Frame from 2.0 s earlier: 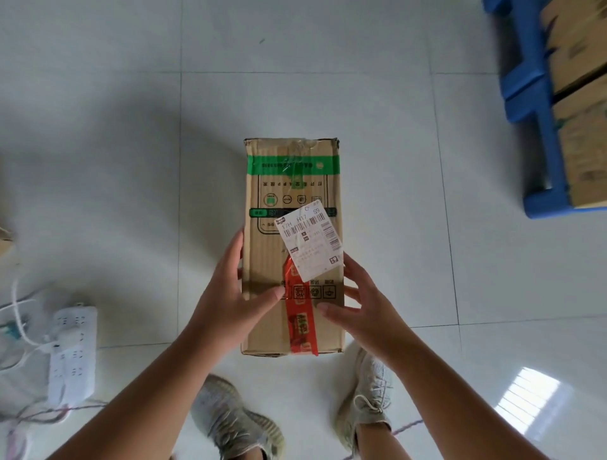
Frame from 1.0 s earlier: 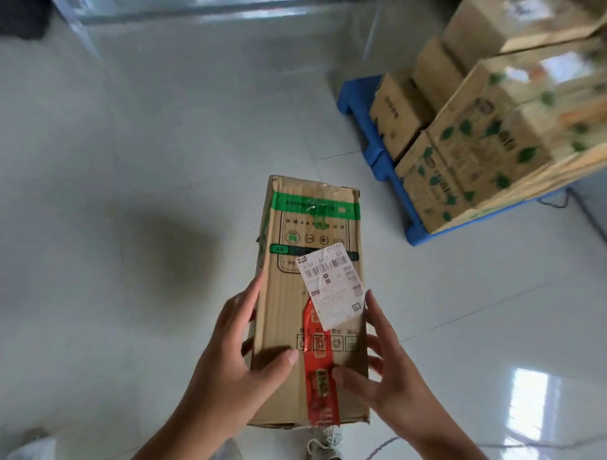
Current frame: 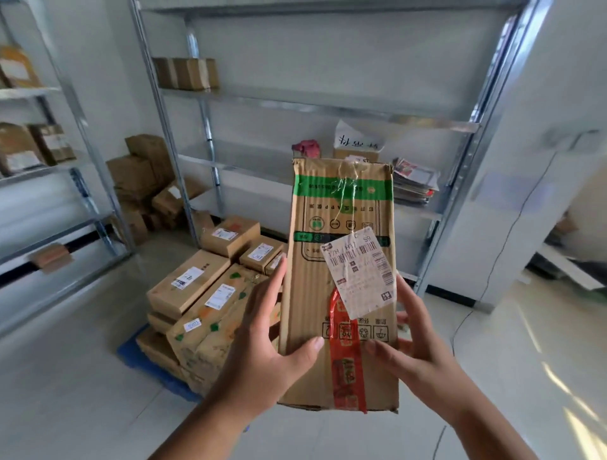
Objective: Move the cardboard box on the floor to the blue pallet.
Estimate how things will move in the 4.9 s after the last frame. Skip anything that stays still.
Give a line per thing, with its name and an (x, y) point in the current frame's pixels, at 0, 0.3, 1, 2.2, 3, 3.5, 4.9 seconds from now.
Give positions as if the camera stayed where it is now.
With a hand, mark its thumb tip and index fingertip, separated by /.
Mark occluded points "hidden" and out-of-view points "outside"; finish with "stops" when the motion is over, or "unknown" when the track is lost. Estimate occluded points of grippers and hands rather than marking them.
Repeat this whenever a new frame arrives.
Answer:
long cardboard box with green stripe and red tape: (341, 283) (335, 239) (353, 193) (311, 199) (295, 222) (293, 233) (286, 245)
left hand: (319, 340)/(288, 262) (326, 281)/(297, 224) (352, 214)/(325, 190) (320, 205)/(297, 200) (305, 223)/(283, 219) (302, 236)/(282, 233) (306, 244)/(290, 239)
right hand: (374, 352)/(390, 272) (358, 285)/(377, 228) (370, 211)/(373, 188) (322, 203)/(314, 195) (306, 223)/(297, 216) (303, 232)/(295, 224) (299, 248)/(293, 242)

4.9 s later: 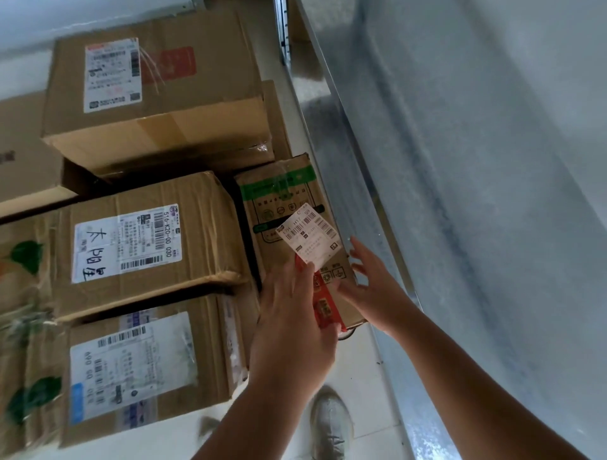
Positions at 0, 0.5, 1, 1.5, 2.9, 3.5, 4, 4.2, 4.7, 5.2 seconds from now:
left hand: (343, 313)/(308, 249) outside/(276, 436) (165, 407)/(170, 367) (83, 335)/(44, 264) unknown
right hand: (328, 282)/(349, 234) (254, 398)/(263, 314) (203, 398)/(201, 329) (175, 285)/(213, 224) unknown

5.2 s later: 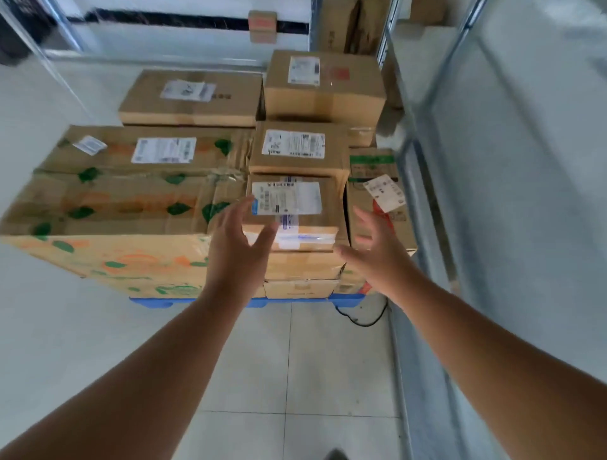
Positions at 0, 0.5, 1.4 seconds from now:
left hand: (271, 220)/(253, 196) (281, 218)/(264, 201) (278, 185)/(253, 152)
right hand: (334, 247)/(355, 205) (326, 236)/(334, 212) (334, 189)/(356, 163)

